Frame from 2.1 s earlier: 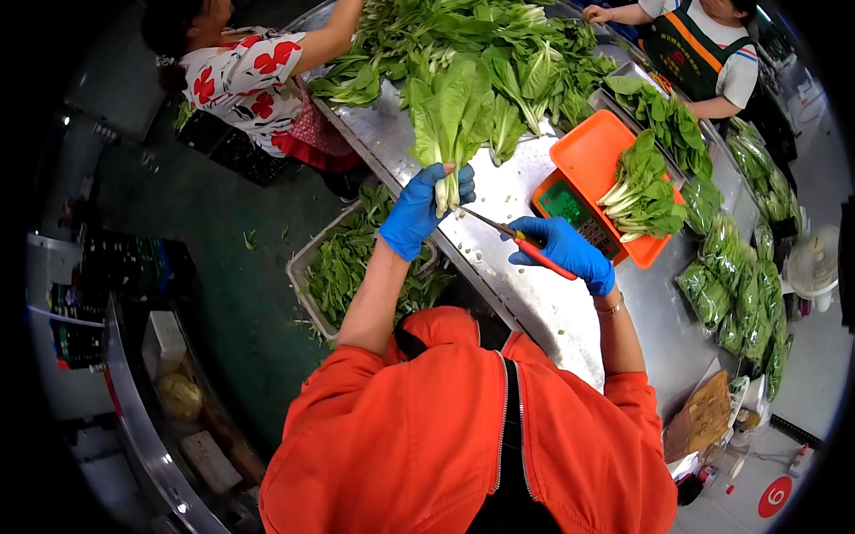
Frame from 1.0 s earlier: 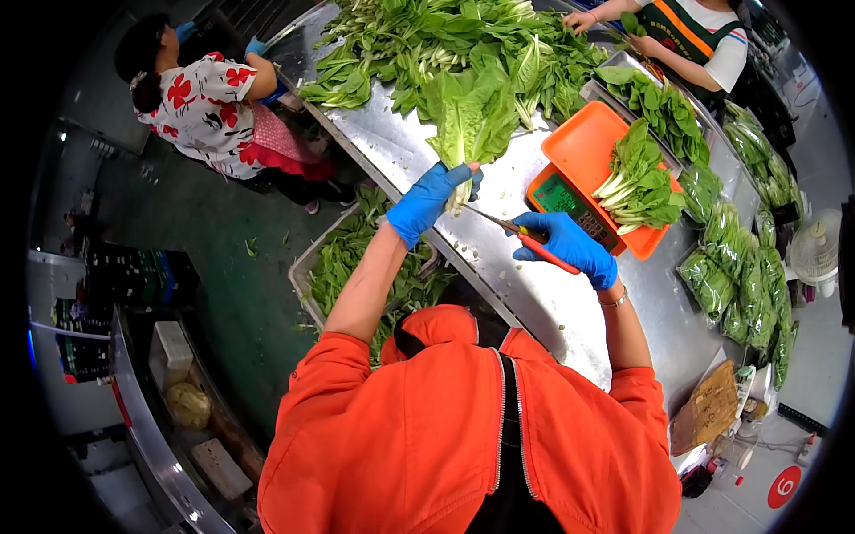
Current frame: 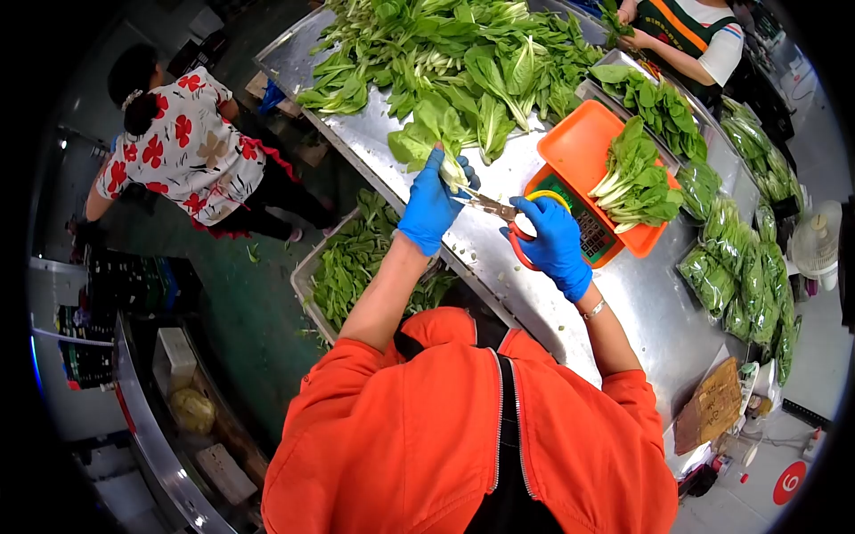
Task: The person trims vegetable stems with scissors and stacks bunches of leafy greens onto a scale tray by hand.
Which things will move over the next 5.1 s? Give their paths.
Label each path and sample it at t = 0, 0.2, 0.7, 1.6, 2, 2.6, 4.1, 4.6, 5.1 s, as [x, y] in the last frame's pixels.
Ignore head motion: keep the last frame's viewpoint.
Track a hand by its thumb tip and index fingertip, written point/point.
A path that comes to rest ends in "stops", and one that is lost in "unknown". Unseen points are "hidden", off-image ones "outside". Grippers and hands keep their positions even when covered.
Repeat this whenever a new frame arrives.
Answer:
red and yellow scissors: [512, 214] [508, 211] [495, 203] [523, 236] [580, 296] [582, 302] [596, 308] stops
bunch of pale leafy greens: [436, 147] [426, 161] [414, 169] [437, 108] [602, 135] [595, 140] [600, 144] stops
bunch of long-stemmed leafy greens: hidden hidden hidden hidden hidden hidden [499, 62] [440, 119] [416, 117]
left hand: [438, 143]/[460, 156] [431, 152]/[447, 162] [418, 159]/[432, 166] [452, 140]/[466, 136] [602, 177]/[587, 151] [591, 166]/[583, 148] [507, 64]/[504, 52] [442, 121]/[461, 105] [309, 174]/[294, 166]
right hand: [510, 229]/[517, 203] [508, 224]/[514, 198] [501, 211]/[498, 186] [520, 250]/[531, 229] [580, 306]/[591, 294] [582, 308]/[595, 306] [534, 234]/[540, 230] [474, 109]/[477, 106] [449, 132]/[439, 148]

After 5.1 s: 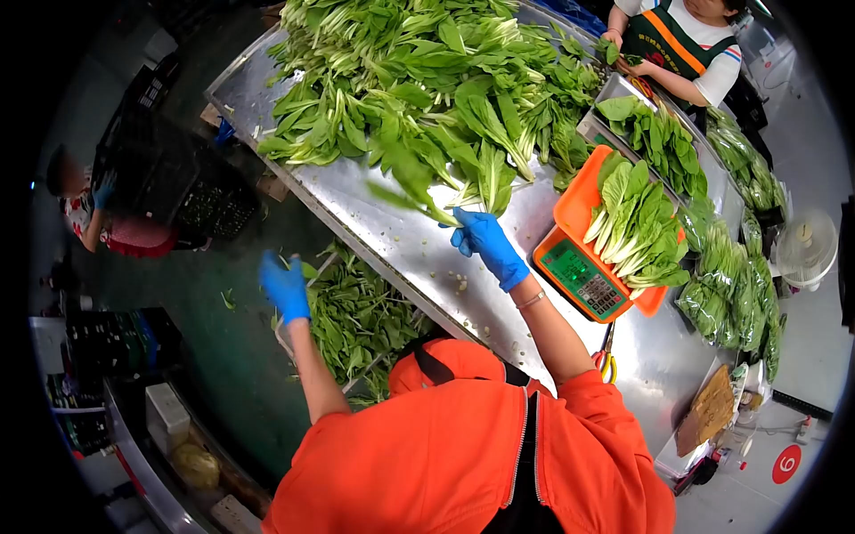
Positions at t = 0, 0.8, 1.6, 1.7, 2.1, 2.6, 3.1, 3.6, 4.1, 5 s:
bunch of long-stemmed leafy greens: [417, 190] [364, 218] [413, 233] [414, 233] [399, 231] [387, 225] [408, 219] [425, 196] [321, 223] [408, 187]
left hand: [289, 256]/[269, 248] [385, 233]/[384, 221] [419, 251]/[436, 244] [423, 253]/[431, 244] [419, 245]/[424, 234] [403, 241]/[404, 223] [429, 235]/[432, 228] [440, 230]/[440, 221] [351, 251]/[349, 224] [435, 205]/[434, 193]
right hand: [459, 210]/[448, 227] [454, 212]/[469, 209] [443, 270]/[439, 277] [441, 273]/[439, 281] [436, 265]/[440, 264] [484, 232]/[499, 223] [490, 233]/[489, 230] [446, 249]/[457, 247] [423, 265]/[417, 251] [456, 203]/[452, 212]

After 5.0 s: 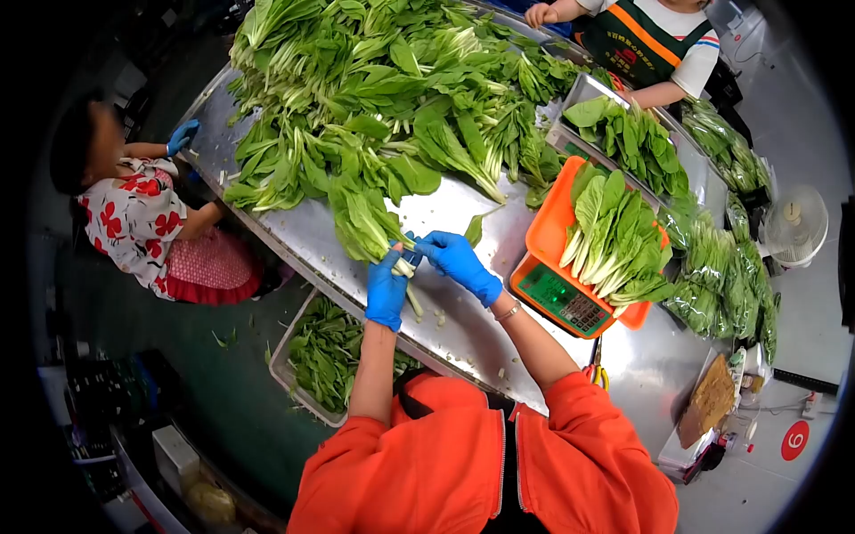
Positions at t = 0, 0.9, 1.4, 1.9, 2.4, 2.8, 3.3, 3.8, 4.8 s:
bunch of long-stemmed leafy greens: [371, 231] [368, 230] [375, 226] [372, 230] [351, 213] [368, 209] [338, 230] [236, 296] [435, 113]
left hand: [401, 247]/[399, 233] [391, 246]/[397, 241] [393, 246]/[399, 237] [405, 258]/[401, 246] [378, 243]/[373, 230] [396, 249]/[392, 238] [368, 256]/[354, 248] [266, 317]/[257, 311] [465, 136]/[453, 128]
right hand: [421, 243]/[419, 252] [423, 255]/[426, 269] [458, 221]/[460, 219] [426, 280]/[423, 258] [412, 271]/[419, 250] [409, 259]/[408, 252] [452, 277]/[462, 267] [408, 215]/[427, 194] [514, 153]/[550, 157]

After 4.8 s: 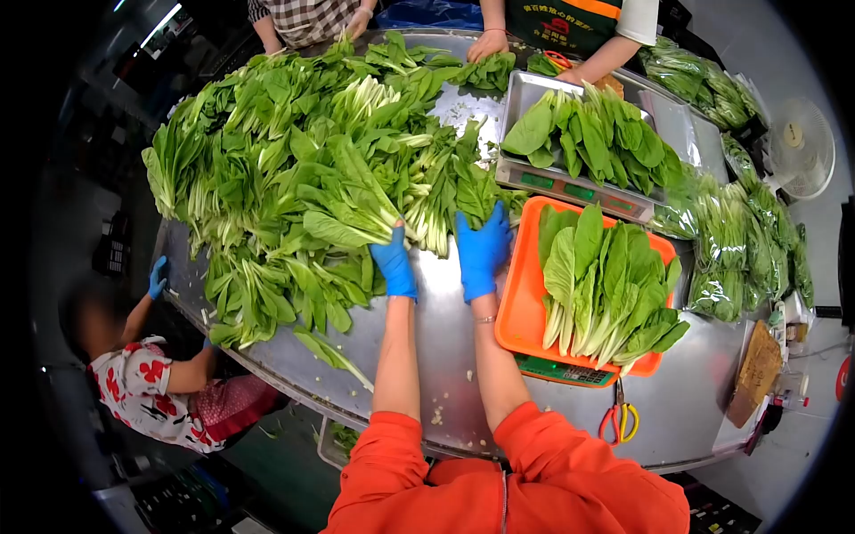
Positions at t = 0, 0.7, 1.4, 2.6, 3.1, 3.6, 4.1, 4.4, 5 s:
bunch of long-stemmed leafy greens: [357, 207] [364, 295] [301, 399] [369, 379] [383, 407] [428, 419] [424, 437] [438, 440] [436, 451]
small heap of thin greens: [452, 198] [445, 262] [437, 335] stops
single leafy stalk: [333, 358] [333, 358] [333, 358] [333, 358] [394, 333] [377, 379] hidden hidden hidden
left hand: [399, 222]/[384, 213] [403, 324]/[396, 313] [326, 430]/[329, 406] [399, 420]/[378, 406] [396, 443]/[392, 431] [383, 496]/[385, 480] [440, 494]/[433, 485] [434, 498]/[430, 488] [431, 493]/[424, 489]
right hand: [460, 217]/[506, 203] [432, 309]/[467, 278] [412, 405]/[418, 384] [382, 422]/[379, 398] [403, 434]/[397, 409] [446, 435]/[427, 431] [447, 460]/[422, 445] [458, 459]/[425, 452] [448, 480]/[435, 448]

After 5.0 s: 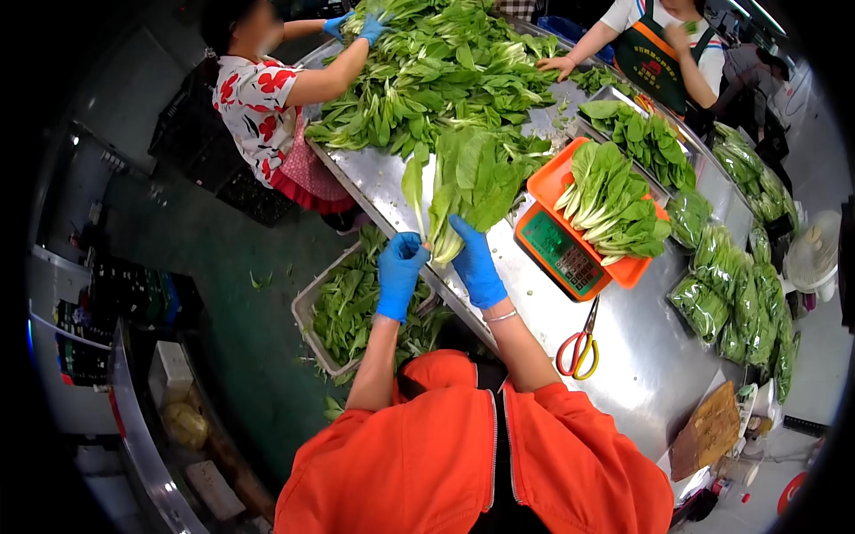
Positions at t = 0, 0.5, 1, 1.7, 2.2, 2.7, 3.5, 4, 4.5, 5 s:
red and yellow scissors: [584, 339] [584, 339] [584, 339] [582, 340] [570, 346] [459, 250] [385, 284] [382, 293] stops
bunch of long-stemmed leafy greens: [462, 191] [471, 188] [454, 181] [395, 207] [396, 192] [382, 217] [314, 276] [299, 285] stops
left hand: [426, 243]/[422, 240] [440, 248]/[434, 242] [414, 250]/[404, 231] [390, 206]/[408, 195] [383, 194]/[406, 178] [374, 214]/[388, 203] [311, 272]/[319, 254] [296, 284]/[300, 261] stops
right hand: [455, 219]/[458, 201] [461, 221]/[455, 210] [444, 217]/[457, 200] [571, 352]/[590, 329] [551, 356]/[556, 339] [440, 262]/[454, 233] [368, 294]/[376, 268] [363, 309]/[369, 279] [368, 311]/[374, 284] [371, 312]/[375, 287]

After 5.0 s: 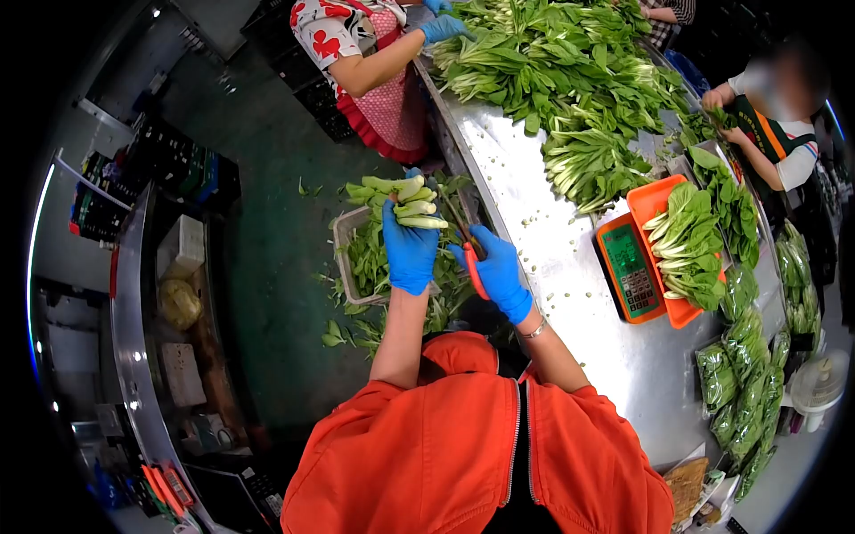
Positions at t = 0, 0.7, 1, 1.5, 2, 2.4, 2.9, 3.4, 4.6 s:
red and yellow scissors: [469, 242] [469, 239] [471, 245] [451, 254] [485, 252] [613, 309] [609, 320] [602, 316] [617, 319]
bunch of long-stemmed leafy greens: [397, 200] [402, 203] [385, 205] [388, 198] [405, 179] [670, 172] [709, 221] [701, 226] [683, 219]
left hand: [389, 196]/[406, 176] [399, 199]/[418, 185] [378, 201]/[397, 181] [381, 197]/[397, 174] [402, 182]/[424, 167] [666, 203]/[665, 196] [705, 233]/[703, 223] [693, 243]/[679, 215] [664, 210]/[663, 199]
right hand: [454, 252]/[468, 229] [455, 246]/[473, 223] [454, 253]/[471, 226] [433, 261]/[449, 235] [468, 251]/[483, 239] [601, 311]/[611, 307] [599, 324]/[603, 328] [592, 323]/[600, 322] [661, 285]/[669, 280]

